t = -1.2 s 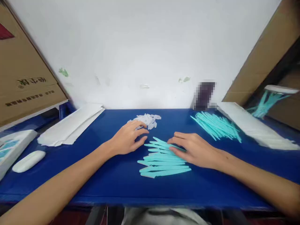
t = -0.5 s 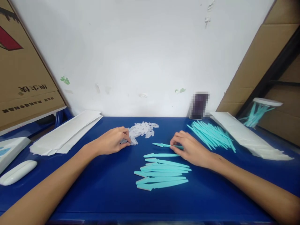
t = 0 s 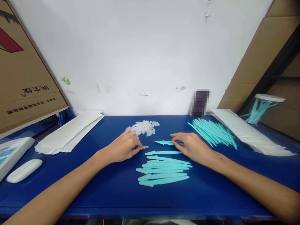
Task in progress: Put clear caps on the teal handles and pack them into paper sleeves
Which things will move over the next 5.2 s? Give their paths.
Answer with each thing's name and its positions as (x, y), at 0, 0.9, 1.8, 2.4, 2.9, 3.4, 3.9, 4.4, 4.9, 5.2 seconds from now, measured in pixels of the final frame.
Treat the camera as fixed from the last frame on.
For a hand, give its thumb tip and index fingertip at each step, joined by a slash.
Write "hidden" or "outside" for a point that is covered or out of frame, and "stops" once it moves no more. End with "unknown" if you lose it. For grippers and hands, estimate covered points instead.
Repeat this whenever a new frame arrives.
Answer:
pair of teal handles: (168, 143) (176, 145) (174, 141) (173, 133) (164, 138) stops
pair of clear caps: (143, 148) (140, 145) (139, 137) (142, 136) (145, 136) (145, 136) (146, 136) (146, 137) (148, 136) (149, 137)
left hand: (142, 149)/(142, 151) (137, 146)/(137, 147) (140, 138)/(140, 138) (144, 135)/(143, 126) (146, 135)/(144, 128) (147, 134)/(144, 129) (146, 134)/(144, 130) (147, 136)/(144, 131) (151, 142)/(150, 136) (146, 142)/(154, 136)
right hand: (174, 142)/(171, 144) (178, 149)/(185, 149) (177, 144)/(181, 145) (176, 135)/(176, 136) (174, 140)/(167, 137) (177, 138)/(169, 135) (177, 137)/(170, 134) (178, 137)/(170, 135) (178, 138)/(169, 135) (174, 140)/(167, 136)

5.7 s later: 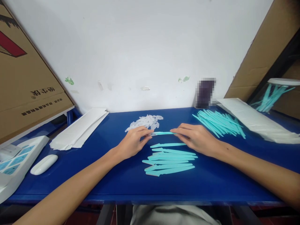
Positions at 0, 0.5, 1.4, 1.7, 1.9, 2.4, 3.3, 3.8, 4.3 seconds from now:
pair of teal handles: (167, 133) (169, 135) (170, 136) (172, 134) (174, 133) (172, 133) stops
pair of clear caps: (153, 134) (154, 135) (158, 136) (163, 135) stops
pair of clear caps: hidden hidden hidden hidden (140, 134) (141, 134) (150, 141) stops
left hand: (151, 137)/(156, 133) (156, 138)/(157, 135) (154, 134)/(153, 141) (146, 132)/(147, 132) (138, 130)/(139, 128) (139, 137)/(139, 138) (147, 143)/(149, 144) (148, 143)/(151, 138) (150, 144)/(153, 140)
right hand: (177, 134)/(170, 131) (175, 138)/(169, 135) (175, 139)/(171, 136) (177, 136)/(175, 135) (178, 133)/(177, 134) (178, 134)/(177, 133) (174, 146)/(171, 145) (175, 145)/(176, 146) (176, 147)/(183, 149)

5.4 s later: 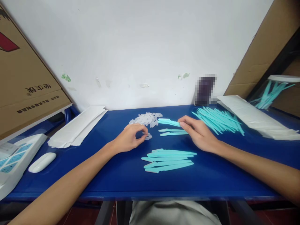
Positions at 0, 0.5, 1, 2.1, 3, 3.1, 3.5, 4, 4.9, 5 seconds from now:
pair of teal handles: (174, 123) (173, 125) (168, 138) (166, 141) (172, 133) (173, 132) (173, 133) stops
pair of teal handles: (172, 153) (172, 153) (172, 153) (172, 153) (172, 153) (172, 153) (172, 153) (172, 153) (172, 147) (173, 147)
pair of clear caps: (148, 136) (149, 137) (150, 138) (153, 140) (163, 133) stops
left hand: (146, 135)/(148, 136) (147, 140)/(149, 140) (149, 139)/(152, 139) (153, 141)/(155, 139) (136, 124)/(135, 126) (130, 121)/(128, 126) (125, 132)/(122, 134) (120, 132)/(118, 134) (129, 131)/(125, 133) (130, 132)/(125, 134)
right hand: (180, 123)/(179, 127) (176, 127)/(173, 129) (176, 140)/(165, 136) (175, 142)/(164, 140) (180, 129)/(176, 128) (180, 127)/(176, 125) (178, 126)/(175, 127) (174, 156)/(170, 150) (179, 148)/(181, 148) (180, 148)/(182, 147)

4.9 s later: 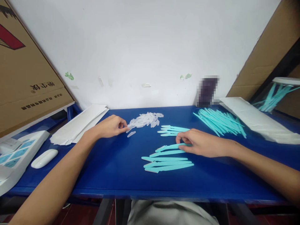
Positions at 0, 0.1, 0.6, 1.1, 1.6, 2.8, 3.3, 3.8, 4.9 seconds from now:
pair of teal handles: (172, 148) (173, 147) (174, 144) (172, 135) (169, 132) (167, 140) (168, 141) (169, 140) (174, 133)
pair of clear caps: (130, 131) (130, 132) (130, 134) (133, 134) (147, 136) (153, 141) (153, 141) (154, 141) (163, 134)
left hand: (130, 130)/(126, 132) (131, 131)/(126, 133) (130, 134)/(128, 133) (133, 138)/(131, 139) (147, 139)/(147, 137) (155, 143)/(156, 142) (152, 142)/(156, 142) (152, 142)/(155, 141) (144, 129)/(146, 123)
right hand: (179, 149)/(181, 149) (181, 149)/(183, 148) (182, 148)/(184, 148) (180, 136)/(175, 135) (177, 136)/(168, 129) (176, 144)/(166, 140) (178, 144)/(165, 139) (177, 144)/(165, 139) (181, 132)/(181, 131)

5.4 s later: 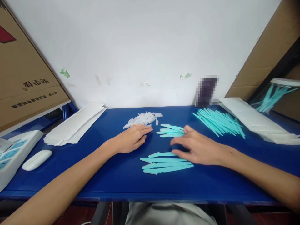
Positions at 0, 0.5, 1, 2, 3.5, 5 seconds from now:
pair of teal handles: (166, 157) (167, 157) (169, 149) (171, 148) (174, 152) (169, 139)
pair of clear caps: (149, 127) (146, 134) (146, 134) (145, 133) (145, 134) (148, 137)
left hand: (146, 137)/(154, 131) (143, 134)/(151, 133) (143, 134)/(149, 135) (141, 132)/(145, 130) (143, 137)/(145, 138) (146, 139)/(147, 140)
right hand: (173, 151)/(173, 148) (175, 160)/(169, 158) (177, 149)/(177, 151) (179, 149)/(178, 149) (186, 156)/(190, 156) (178, 141)/(168, 136)

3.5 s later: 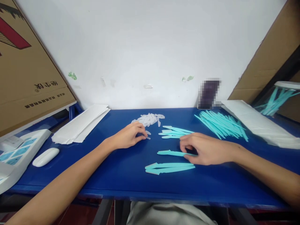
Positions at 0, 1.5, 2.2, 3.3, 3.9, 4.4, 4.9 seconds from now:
pair of teal handles: (176, 153) (172, 140) (170, 142) (170, 144) (176, 135) stops
pair of clear caps: (148, 135) (151, 137) (154, 142) (158, 142) (164, 135) stops
left hand: (146, 137)/(148, 139) (149, 139)/(150, 140) (153, 144)/(152, 144) (161, 147)/(158, 142) (151, 135)/(152, 132) (139, 126)/(141, 126) (140, 125)/(141, 126)
right hand: (188, 157)/(192, 157) (180, 142)/(171, 137) (180, 144)/(169, 140) (175, 146)/(168, 142) (180, 132)/(177, 131) (179, 138)/(178, 130) (177, 168)/(175, 164)

